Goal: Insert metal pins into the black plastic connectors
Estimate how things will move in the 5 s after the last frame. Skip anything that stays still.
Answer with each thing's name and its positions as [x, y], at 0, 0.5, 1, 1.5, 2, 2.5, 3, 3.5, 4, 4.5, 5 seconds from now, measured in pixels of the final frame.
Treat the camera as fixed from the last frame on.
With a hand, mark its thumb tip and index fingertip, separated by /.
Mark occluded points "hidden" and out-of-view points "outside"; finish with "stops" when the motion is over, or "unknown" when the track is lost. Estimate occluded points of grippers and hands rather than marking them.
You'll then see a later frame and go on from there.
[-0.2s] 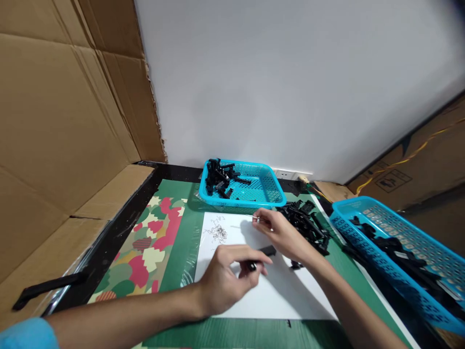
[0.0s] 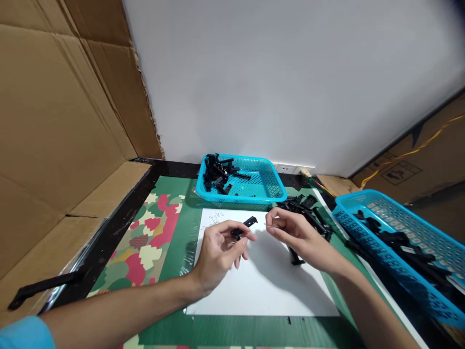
black plastic connector: [245, 227] [250, 238] [245, 237] [241, 234] [248, 236] [248, 230] [247, 229] [252, 237] [250, 240] stops
thin metal needle tool: hidden hidden hidden hidden hidden hidden [287, 221] [281, 222] [270, 229] [268, 230] [271, 233]
left hand: [252, 239]/[251, 235] [256, 237]/[254, 245] [254, 235]/[252, 242] [253, 232]/[249, 240] [256, 237]/[251, 246] [252, 233]/[248, 242] [250, 233]/[245, 213] [254, 242]/[255, 228] [258, 245]/[257, 237] stops
right hand: [266, 226]/[269, 232] [262, 242]/[259, 248] [260, 238]/[256, 241] [258, 237]/[251, 238] [253, 245]/[257, 254] [253, 237]/[253, 245] [276, 227]/[279, 238] [267, 229]/[272, 237] [263, 233]/[268, 245] [263, 233]/[265, 241] [265, 236]/[268, 244]

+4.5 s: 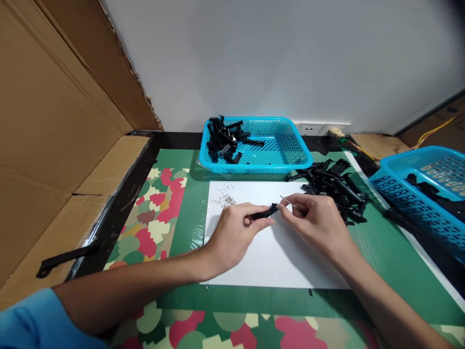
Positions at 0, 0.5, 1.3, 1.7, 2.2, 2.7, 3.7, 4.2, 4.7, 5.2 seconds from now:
thin metal needle tool: [286, 201] [290, 204] [293, 192] [293, 193] [285, 196] [284, 198] [281, 208] [288, 201] [293, 196] [288, 191]
left hand: [276, 218]/[273, 207] [277, 221]/[275, 209] [276, 222]/[281, 223] stops
right hand: [280, 204]/[282, 213] [283, 208]/[285, 215] [283, 191]/[284, 199] [282, 191]/[285, 200] [277, 205]/[280, 211] [279, 207]/[280, 215] [275, 208]/[280, 218] [285, 206]/[284, 216] [288, 189]/[285, 195] [275, 192]/[276, 199]

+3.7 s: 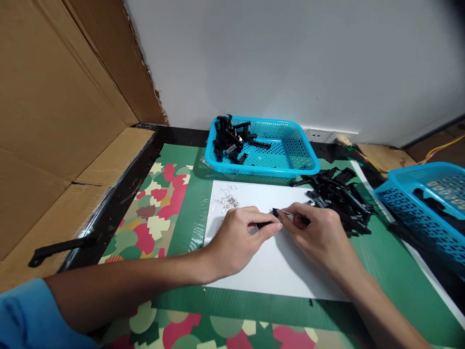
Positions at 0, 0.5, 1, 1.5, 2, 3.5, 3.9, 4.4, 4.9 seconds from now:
black plastic connector: [267, 220] [268, 220] [268, 220] [270, 221] [272, 221] [288, 217] stops
black plastic connector: hidden hidden hidden hidden hidden hidden [252, 157] [291, 176] [293, 218]
thin metal needle tool: [285, 212] [293, 206] [300, 202] [294, 196] [296, 201] hidden hidden hidden hidden
left hand: [281, 225]/[285, 225] [281, 226]/[284, 226] [280, 226]/[285, 227] [279, 227]/[285, 226] [276, 222]/[276, 237] [279, 255]/[297, 246] [270, 237]/[283, 247] [271, 207]/[261, 181] [280, 217]/[287, 215]
right hand: [279, 213]/[284, 223] [290, 211]/[288, 221] [295, 194]/[291, 199] [281, 196]/[281, 203] [279, 198]/[280, 205] [250, 155]/[244, 151] [260, 155]/[256, 154] [310, 175]/[305, 175] [315, 228]/[308, 208]

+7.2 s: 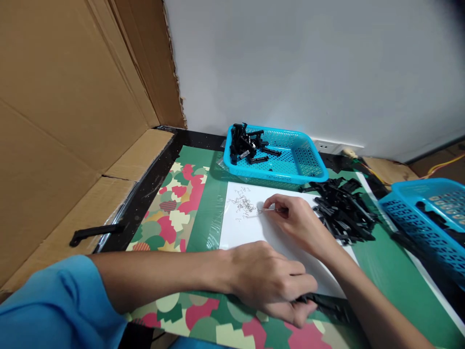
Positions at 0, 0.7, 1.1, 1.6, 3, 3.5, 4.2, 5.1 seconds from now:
black plastic connector: [323, 304] [334, 292] [271, 190] [333, 333] [259, 187] [254, 186] stops
thin metal needle tool: [267, 209] [277, 206] [346, 211] hidden [303, 200] [294, 203] [307, 202] [305, 205]
left hand: [312, 304]/[295, 291] [325, 312]/[304, 286] [276, 198]/[275, 212] outside/[289, 310] [277, 202]/[268, 207] [273, 198]/[262, 204] [273, 197]/[261, 204] [276, 199]/[261, 204]
right hand: [272, 210]/[267, 211] [271, 204]/[274, 208] [303, 204]/[307, 207] [259, 213]/[257, 213] [278, 199]/[278, 209] [279, 203]/[277, 210] [282, 201]/[278, 203] [278, 204]/[274, 205]

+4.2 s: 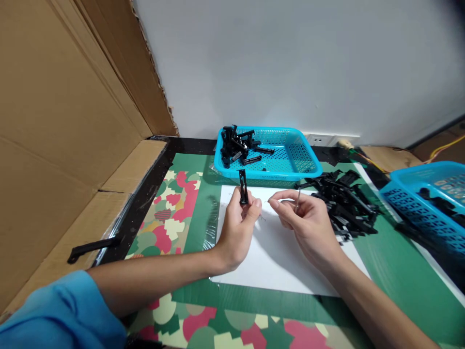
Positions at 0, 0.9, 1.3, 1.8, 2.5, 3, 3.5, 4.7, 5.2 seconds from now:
black plastic connector: [243, 187] [244, 188] [250, 190] [260, 191] [293, 249] stops
thin metal needle tool: [298, 200] [296, 203] hidden hidden hidden hidden [310, 248] [316, 233] [316, 231]
left hand: [262, 198]/[253, 206] [265, 200]/[252, 206] [267, 202]/[260, 209] [266, 201]/[269, 220] [304, 268]/[275, 260] [306, 271]/[276, 260] [302, 271]/[276, 261] stops
right hand: [272, 201]/[271, 203] [268, 204]/[266, 206] [269, 213]/[263, 211] [284, 204]/[281, 205] [306, 241]/[305, 248] [303, 244]/[302, 251] [302, 244]/[301, 253] [313, 225]/[311, 235] [309, 226]/[309, 237]

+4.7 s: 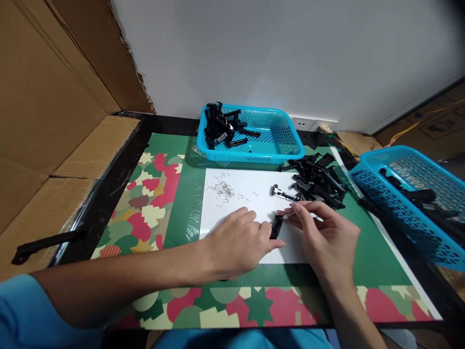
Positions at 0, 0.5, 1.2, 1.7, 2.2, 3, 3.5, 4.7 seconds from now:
black plastic connector: [276, 227] [276, 226] [288, 254] [293, 266] [243, 171] [249, 172] hidden hidden
thin metal needle tool: [296, 210] [297, 209] [267, 200] [250, 195] [249, 215] hidden hidden hidden
left hand: [283, 245]/[260, 238] [282, 247]/[259, 238] [277, 265]/[267, 256] [274, 274]/[264, 274] [249, 181]/[252, 187] [252, 182]/[247, 201] [261, 213]/[270, 205] [283, 231]/[279, 238]
right hand: [294, 203]/[292, 212] [291, 204]/[290, 214] [277, 185]/[269, 190] [252, 201]/[248, 203] [255, 221]/[251, 225] [270, 192]/[267, 199] [297, 177]/[313, 195] [314, 218]/[304, 225]

